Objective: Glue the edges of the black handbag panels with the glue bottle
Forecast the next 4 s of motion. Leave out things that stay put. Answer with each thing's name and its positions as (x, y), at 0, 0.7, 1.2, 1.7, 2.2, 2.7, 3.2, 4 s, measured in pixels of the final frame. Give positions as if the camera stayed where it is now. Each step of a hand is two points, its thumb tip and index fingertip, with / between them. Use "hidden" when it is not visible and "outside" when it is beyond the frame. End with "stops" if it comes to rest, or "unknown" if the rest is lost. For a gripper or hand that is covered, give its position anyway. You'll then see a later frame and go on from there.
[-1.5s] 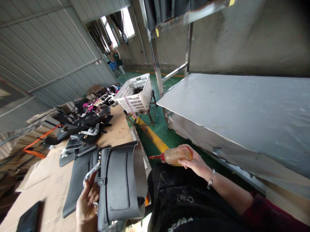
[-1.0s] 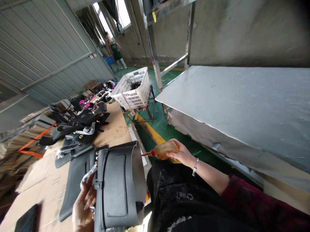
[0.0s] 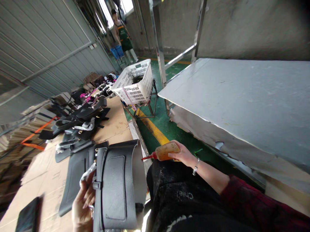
black handbag panel: (116, 187) (117, 186) (118, 185) (119, 185) (120, 183) (121, 181) (123, 180) (127, 177)
glue bottle with red nozzle: (165, 153) (168, 173) (169, 155) (165, 158) (171, 181) (172, 186) (176, 186) (179, 186)
left hand: (82, 186)/(93, 172) (84, 188)/(93, 172) (84, 186)/(93, 171) (85, 185)/(93, 172) (84, 185)/(95, 170) (85, 186)/(94, 174) (86, 185)/(94, 173) (89, 182)/(95, 173)
right hand: (167, 155)/(168, 148) (173, 176)/(171, 165) (172, 157)/(173, 151) (168, 158)/(168, 154) (177, 182)/(174, 175) (177, 184)/(175, 180) (181, 185)/(177, 183) (182, 188)/(180, 181)

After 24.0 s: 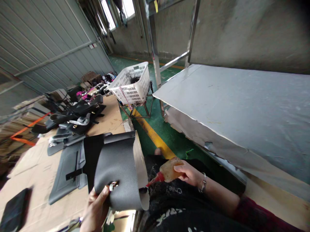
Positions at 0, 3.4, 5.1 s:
black handbag panel: (118, 171) (110, 177) (112, 174)
glue bottle with red nozzle: (170, 171) (169, 152) (173, 155)
left hand: (109, 184)/(107, 179) (100, 195)/(102, 189) (100, 188)/(102, 184)
right hand: (173, 168)/(173, 170) (172, 152)/(172, 150) (177, 159)/(177, 153)

